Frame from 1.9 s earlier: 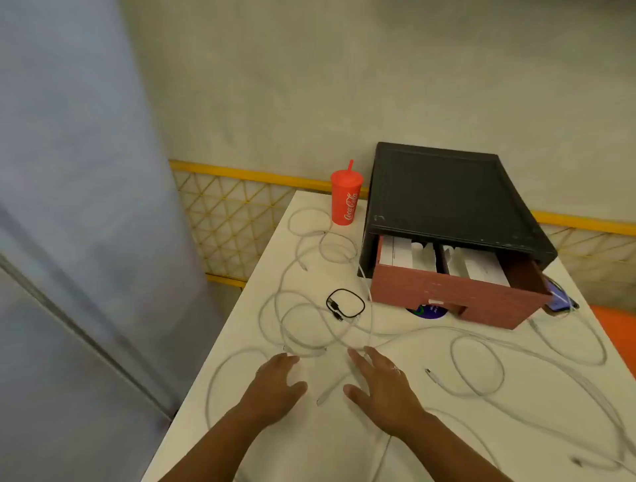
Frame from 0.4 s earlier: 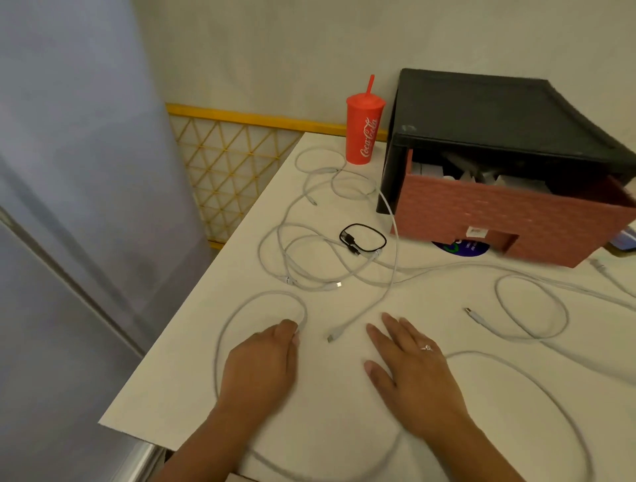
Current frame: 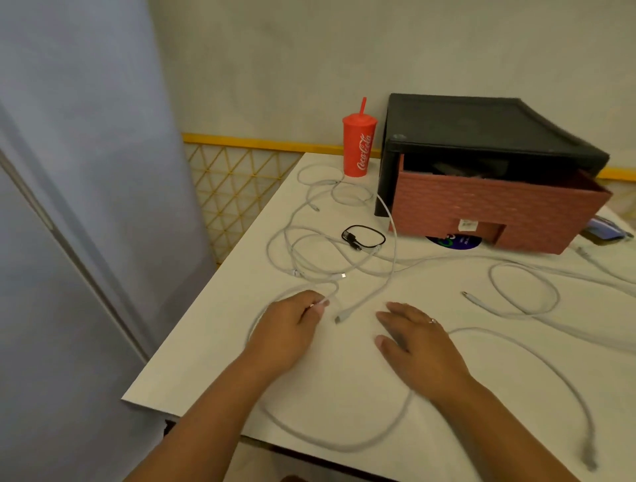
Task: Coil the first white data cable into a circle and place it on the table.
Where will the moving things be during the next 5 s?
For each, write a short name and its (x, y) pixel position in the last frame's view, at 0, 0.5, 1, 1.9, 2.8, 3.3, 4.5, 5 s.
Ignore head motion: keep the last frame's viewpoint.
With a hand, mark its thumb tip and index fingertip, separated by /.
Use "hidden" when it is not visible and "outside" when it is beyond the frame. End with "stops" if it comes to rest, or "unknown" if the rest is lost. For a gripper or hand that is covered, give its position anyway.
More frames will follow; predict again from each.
white data cable: (358, 446) (371, 465) (318, 372) (383, 288) (352, 173) (356, 207) (337, 182) (395, 204)
left hand: (319, 298)/(331, 305) (344, 245)/(377, 255) (343, 200)/(373, 198) (358, 233)/(384, 260) (286, 163)/(334, 160) (319, 139)/(336, 118) (237, 85)/(266, 56) (348, 192)/(378, 218)
right hand: (376, 331)/(374, 305) (333, 279)/(353, 239) (315, 280)/(299, 265) (393, 248)/(396, 257) (430, 222)/(410, 218) (389, 242)/(394, 274) (391, 274)/(392, 286) (396, 192)/(395, 209)

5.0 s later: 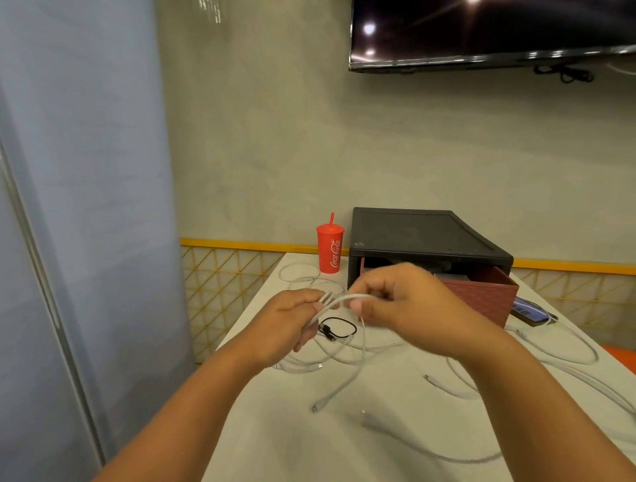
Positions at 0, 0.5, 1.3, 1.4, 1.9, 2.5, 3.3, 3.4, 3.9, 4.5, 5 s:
white data cable: (340, 308) (337, 304) (334, 301) (321, 291) (311, 298) (337, 329) (304, 296) (307, 299) (329, 332) (348, 333) (341, 337)
left hand: (314, 297)/(335, 316) (315, 270)/(320, 299) (303, 270)/(316, 287) (289, 264)/(302, 280) (285, 269)/(299, 289) (336, 287)/(340, 312) (279, 265)/(286, 284) (283, 270)/(288, 288) (324, 286)/(354, 320) (337, 294)/(344, 317) (327, 287)/(341, 317)
right hand: (341, 300)/(340, 311) (348, 271)/(338, 250) (359, 293)/(350, 283) (361, 312)/(357, 303) (318, 343)/(325, 349) (324, 305)/(336, 293) (354, 373)/(349, 371) (336, 388)/(334, 384) (321, 331)/(319, 338) (358, 290)/(348, 297) (343, 311)/(327, 297)

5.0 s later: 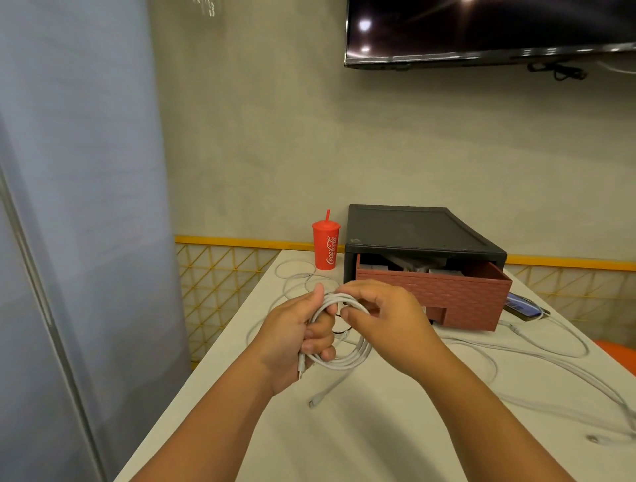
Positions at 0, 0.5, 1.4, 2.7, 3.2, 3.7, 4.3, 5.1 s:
white data cable: (338, 331) (339, 332) (351, 326) (335, 305) (345, 309) (325, 323) (330, 330) (329, 345)
left hand: (324, 282)/(338, 312) (314, 284)/(334, 300) (352, 297)/(357, 306) (311, 267)/(325, 295) (322, 277)/(330, 303) (307, 289)/(315, 308) (318, 290)/(307, 323) (313, 313)/(311, 323)
right hand: (340, 306)/(324, 292) (336, 325)/(332, 290) (382, 268)/(372, 284) (338, 303)/(345, 282) (370, 305)/(347, 277) (363, 310)/(352, 300) (351, 306)/(336, 295) (373, 334)/(364, 324)

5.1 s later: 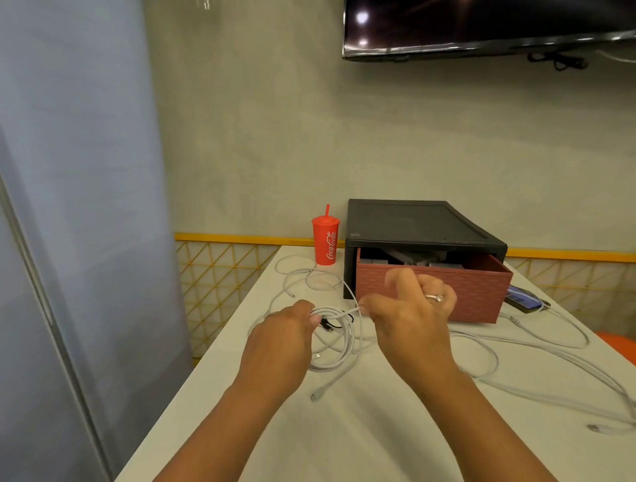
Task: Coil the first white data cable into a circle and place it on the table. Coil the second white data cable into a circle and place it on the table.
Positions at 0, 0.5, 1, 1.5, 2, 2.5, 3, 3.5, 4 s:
white data cable: (331, 338) (340, 322) (348, 326) (331, 326) (296, 352) (210, 422) (174, 447) (213, 441) (213, 441)
left hand: (314, 307)/(313, 317) (325, 291)/(330, 293) (325, 299)/(322, 297) (311, 296)/(324, 315) (292, 339)/(296, 319) (233, 415)/(222, 384) (222, 461)/(207, 390) (226, 460)/(215, 382) (294, 379)/(285, 344)
right hand: (374, 327)/(365, 317) (340, 313)/(329, 307) (346, 321)/(340, 308) (346, 321)/(339, 285) (326, 365)/(322, 326) (252, 431)/(246, 405) (232, 436)/(224, 408) (295, 405)/(291, 373) (345, 384)/(336, 392)

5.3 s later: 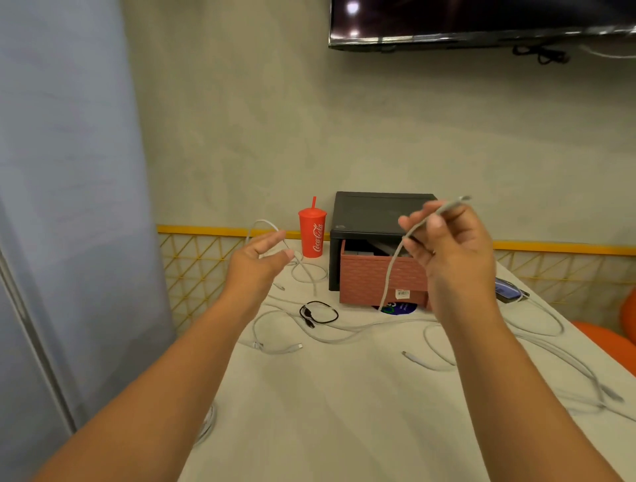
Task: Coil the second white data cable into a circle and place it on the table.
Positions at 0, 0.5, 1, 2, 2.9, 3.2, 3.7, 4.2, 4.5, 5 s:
white data cable: (348, 335) (364, 371) (345, 371) (326, 393) (324, 307) (310, 285) (295, 324) (317, 310) (315, 294) (285, 282)
left hand: (293, 251)/(287, 230) (311, 285)/(314, 236) (264, 281)/(282, 283) (274, 243)/(276, 217) (291, 288)/(312, 308) (274, 258)/(290, 274) (264, 258)/(283, 256) (312, 291)/(320, 314) (301, 279)/(319, 293) (266, 245)/(282, 249)
right hand: (428, 213)/(421, 204) (408, 232)/(403, 226) (429, 372)/(428, 371) (305, 326)/(298, 332) (316, 279)/(321, 289) (344, 278)/(338, 288) (296, 353)/(289, 345) (308, 311)/(312, 317) (358, 265)/(353, 268) (336, 313)/(349, 340)

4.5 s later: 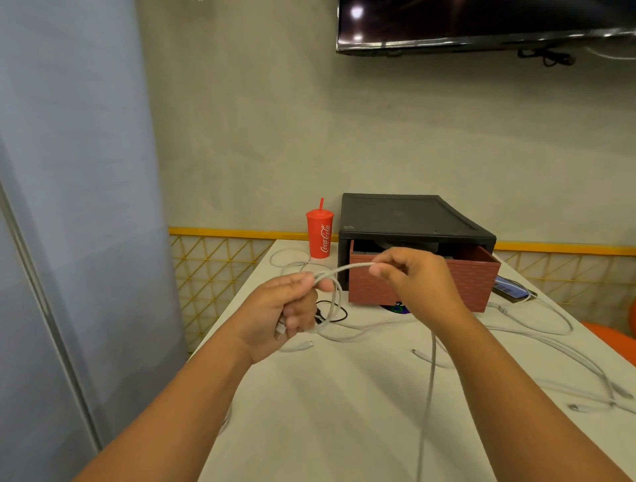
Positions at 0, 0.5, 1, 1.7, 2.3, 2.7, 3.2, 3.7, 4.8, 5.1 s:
white data cable: (326, 293) (297, 281) (315, 293) (318, 322) (310, 321) (329, 331) (326, 343) (334, 359) (328, 346) (321, 344)
left hand: (318, 275)/(335, 288) (282, 244)/(298, 247) (323, 277)/(332, 266) (297, 288)/(303, 314) (299, 284)/(310, 308) (317, 294)/(336, 320) (325, 307)/(316, 331) (331, 299)/(333, 339) (338, 317)/(328, 304) (330, 310)/(324, 309)
right hand: (370, 262)/(366, 265) (348, 310)/(361, 337) (321, 322)/(314, 326) (352, 307)/(339, 303) (300, 374)/(315, 384) (312, 304)/(326, 303) (343, 302)/(337, 303) (366, 324)/(346, 319) (328, 332)/(329, 317) (319, 348)/(320, 319)

